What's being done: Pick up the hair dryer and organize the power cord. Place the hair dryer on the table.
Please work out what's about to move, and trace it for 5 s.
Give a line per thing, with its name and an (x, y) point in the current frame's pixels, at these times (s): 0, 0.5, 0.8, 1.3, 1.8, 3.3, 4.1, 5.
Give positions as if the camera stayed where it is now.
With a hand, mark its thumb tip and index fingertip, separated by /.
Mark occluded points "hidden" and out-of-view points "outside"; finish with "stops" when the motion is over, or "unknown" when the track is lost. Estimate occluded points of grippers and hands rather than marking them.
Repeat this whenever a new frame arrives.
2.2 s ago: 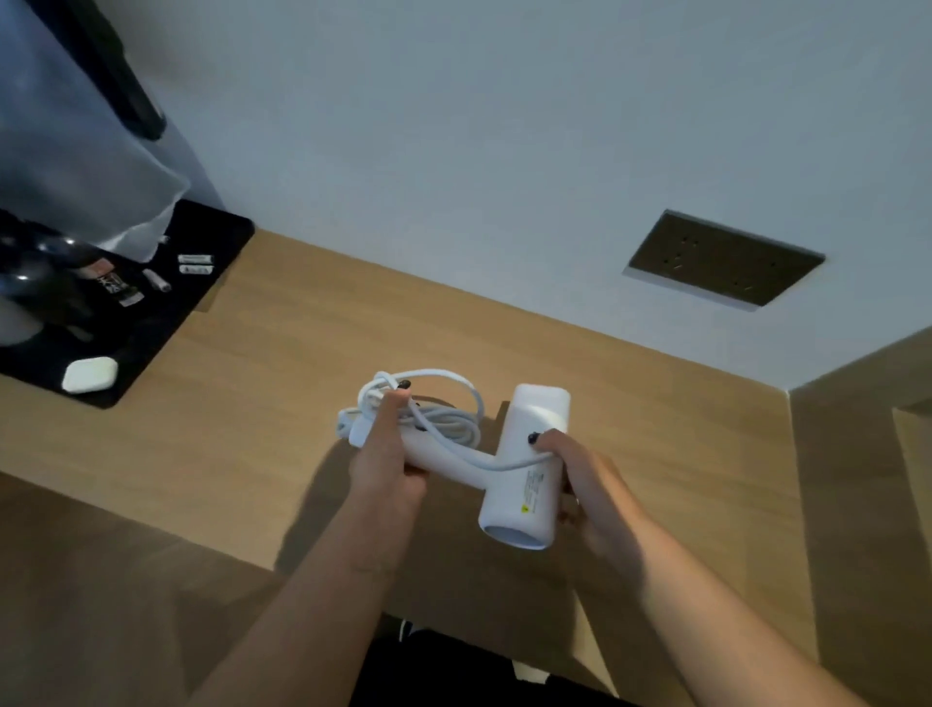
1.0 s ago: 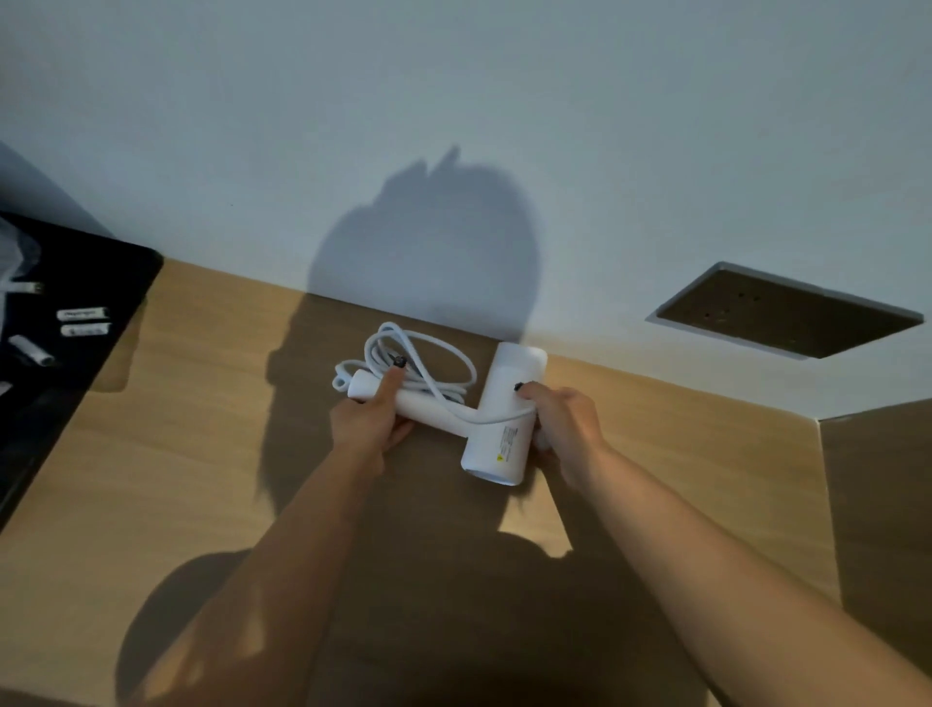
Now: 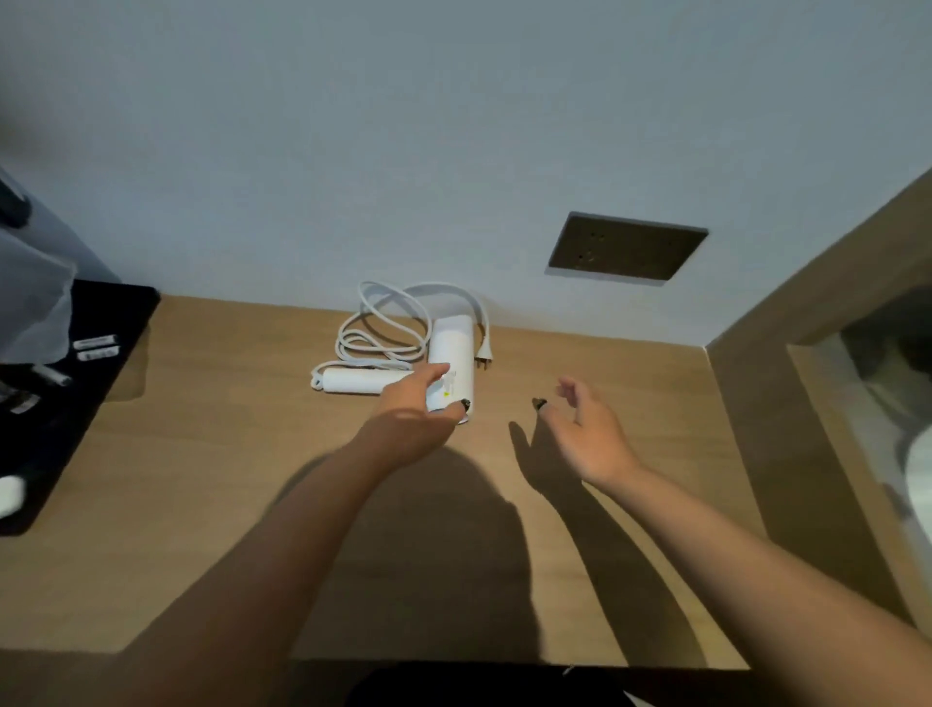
left hand: (460, 404)/(448, 363) (552, 475)/(533, 414) (649, 537)/(630, 463) outside outside outside outside outside
right hand: (541, 399)/(558, 374) (592, 492)/(630, 438) (688, 551)/(722, 478) outside outside outside outside outside

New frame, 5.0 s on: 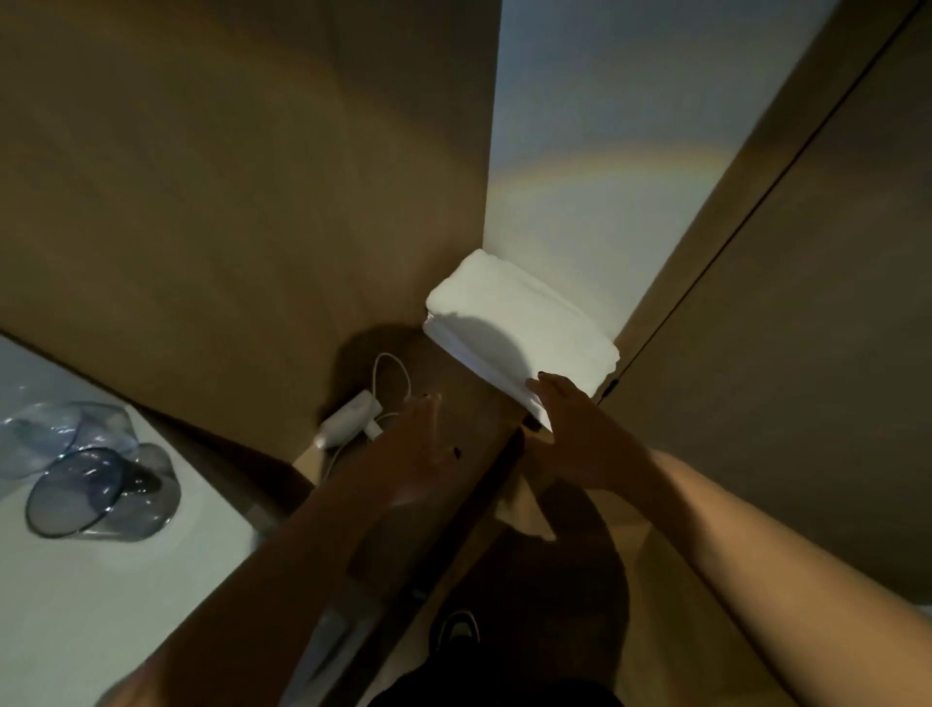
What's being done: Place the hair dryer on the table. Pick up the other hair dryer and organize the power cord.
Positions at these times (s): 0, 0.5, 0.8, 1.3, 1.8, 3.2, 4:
white hair dryer with nozzle and cord: (360, 420) (360, 420) (360, 420) (360, 420) (362, 419) outside outside
left hand: (453, 454)/(435, 394) (425, 420)/(393, 393) (410, 441)/(348, 425) (407, 452)/(353, 460) (404, 435)/(376, 441) (391, 71)/(391, 71) outside
right hand: (520, 435)/(527, 374) (486, 381)/(472, 341) (455, 390)/(449, 365) (438, 420)/(421, 386) (440, 430)/(435, 388) outside/(361, 15) outside

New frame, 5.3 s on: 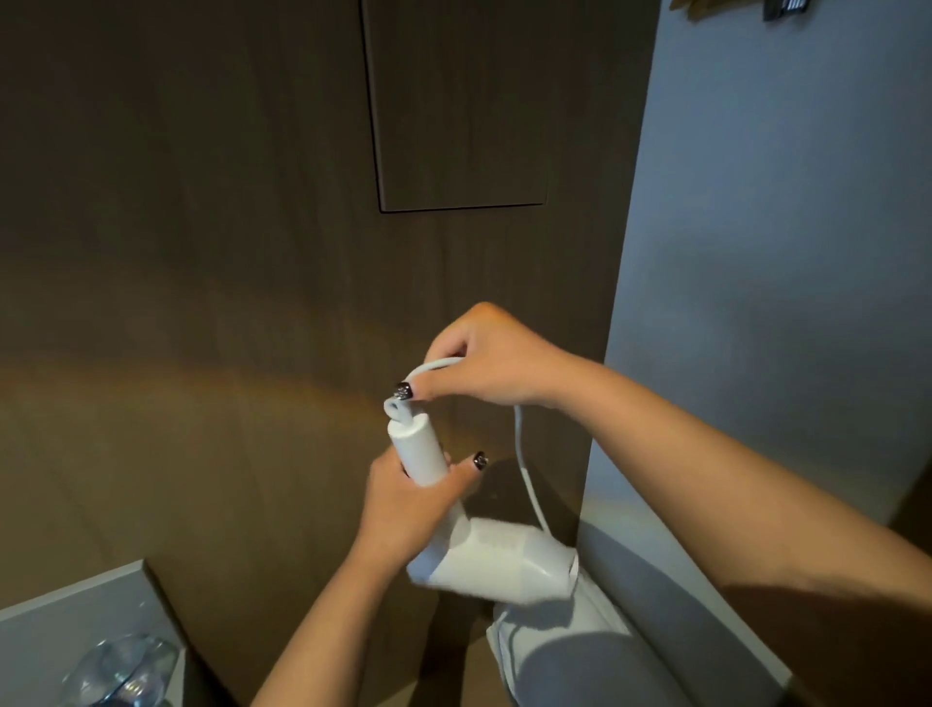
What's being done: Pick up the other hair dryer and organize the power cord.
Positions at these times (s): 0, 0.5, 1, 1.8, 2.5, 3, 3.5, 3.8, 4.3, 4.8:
white hair dryer with nozzle and cord: (459, 542) (433, 579) (425, 551) (438, 592) (428, 583) (410, 622) (397, 607) (384, 621) (417, 585) (383, 553)
left hand: (477, 462)/(450, 463) (433, 448)/(415, 436) (380, 420)/(373, 412) (426, 494)/(420, 422) (430, 472)/(423, 458) (463, 521)/(443, 500) (463, 490)/(435, 473) (411, 506)/(401, 492) (380, 451)/(377, 454) (300, 430)/(315, 444)
right hand: (407, 383)/(426, 394) (532, 375)/(552, 426) (496, 418)/(503, 466) (503, 470)/(495, 504) (506, 503)/(521, 539) (498, 446)/(536, 442) (402, 405)/(422, 397) (439, 454)/(446, 418) (431, 536)/(418, 548) (412, 606)/(408, 587)

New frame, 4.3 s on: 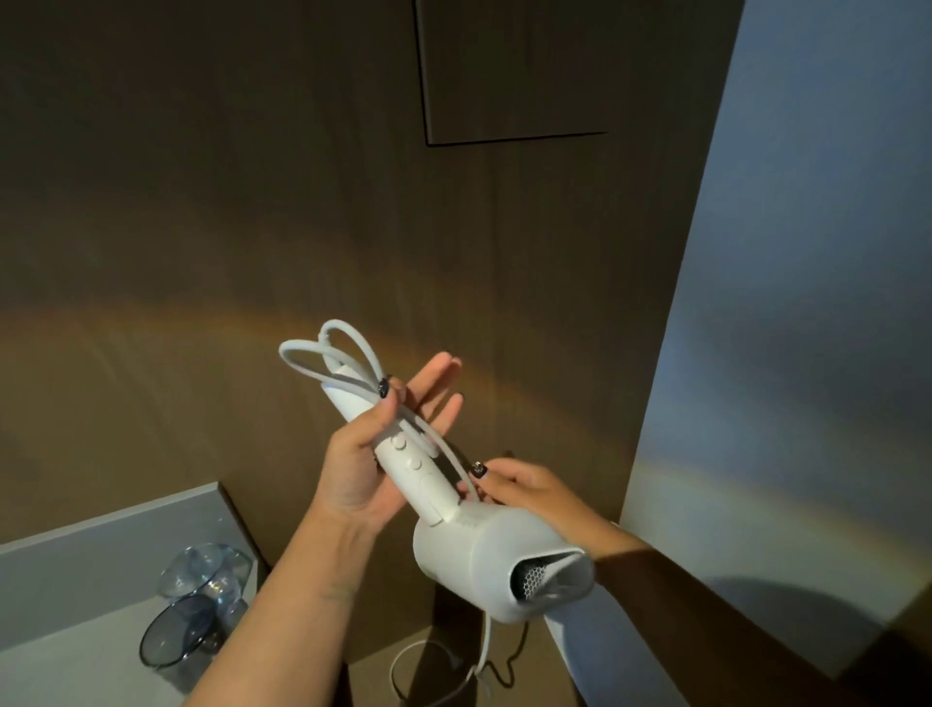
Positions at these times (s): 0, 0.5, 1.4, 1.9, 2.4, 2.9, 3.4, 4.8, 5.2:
white hair dryer with nozzle and cord: (457, 525) (425, 493) (446, 583) (471, 600) (464, 563) (489, 553) (473, 571) (544, 626) (591, 644)
left hand: (418, 389)/(417, 394) (340, 365)/(357, 382) (460, 446)/(454, 424) (525, 485)/(509, 471) (467, 452)/(459, 436) (470, 436)/(472, 422) (461, 446)/(457, 430) (547, 494)/(549, 452) (599, 515)/(597, 461)
right hand: (472, 480)/(459, 491) (453, 544)/(449, 526) (531, 378)/(524, 379) (445, 342)/(442, 370) (507, 401)/(501, 396) (513, 531)/(499, 522) (572, 450)/(566, 442) (457, 406)/(485, 371) (508, 407)/(542, 379)

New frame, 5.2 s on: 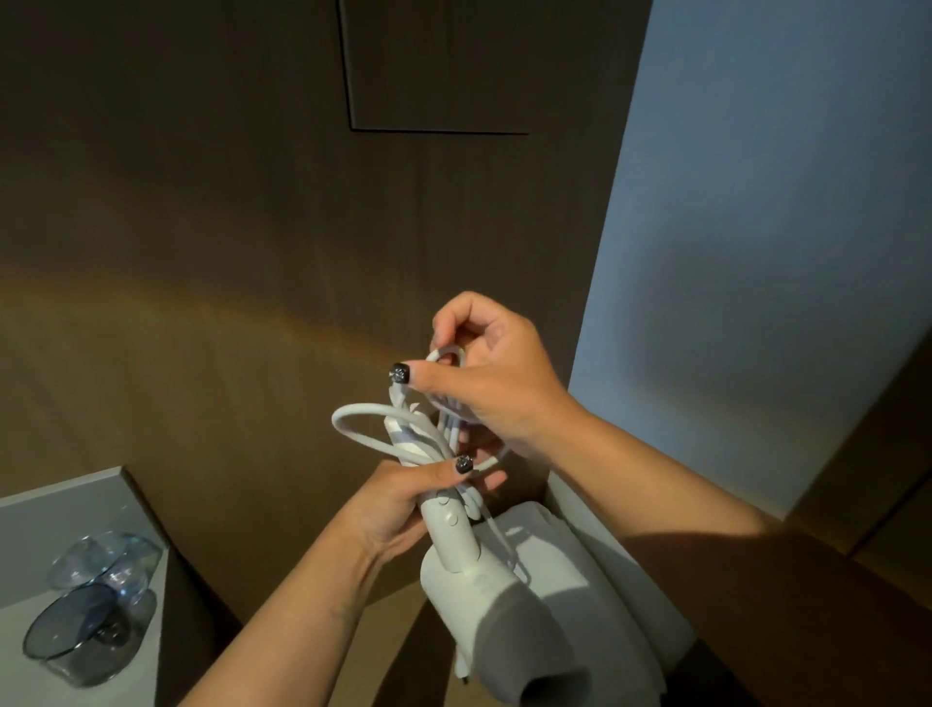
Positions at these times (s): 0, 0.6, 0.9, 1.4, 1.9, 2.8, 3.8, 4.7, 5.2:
white hair dryer with nozzle and cord: (470, 577) (525, 627) (524, 657) (471, 700) outside outside hidden hidden hidden
left hand: (484, 468)/(493, 427) (550, 503)/(548, 463) (538, 553)/(542, 503) (489, 581)/(487, 543) (406, 621)/(407, 583) outside unknown
right hand: (407, 374)/(436, 348) (488, 389)/(512, 369) (478, 432)/(508, 409) (434, 489)/(450, 468) (433, 654)/outside outside unknown

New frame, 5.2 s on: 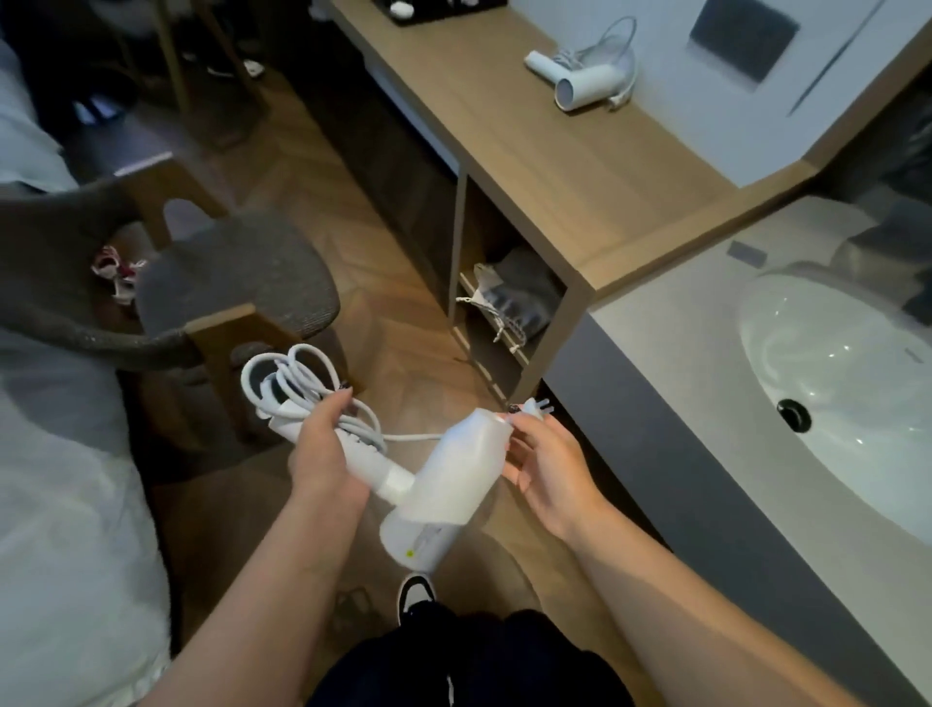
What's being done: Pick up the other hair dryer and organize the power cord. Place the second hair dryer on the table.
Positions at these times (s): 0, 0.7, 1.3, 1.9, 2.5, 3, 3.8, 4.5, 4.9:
white hair dryer with nozzle and cord: (415, 488) (431, 237) (479, 132) (512, 108) (543, 106) (533, 106) (527, 98) (526, 107) (519, 101)
left hand: (355, 387)/(352, 396) (378, 165)/(372, 178) (456, 73)/(449, 81) (506, 49)/(503, 71) (534, 73)/(530, 71) (516, 79)/(515, 90) (495, 91)/(516, 78) (500, 87)/(517, 77) (491, 93)/(503, 87)
right hand: (501, 418)/(500, 412) (460, 176)/(501, 183) (514, 92)/(542, 107) (526, 88)/(559, 101) (562, 93)/(581, 110) (551, 91)/(570, 107) (544, 83)/(566, 106) (556, 114)/(548, 111) (541, 105)/(527, 114)

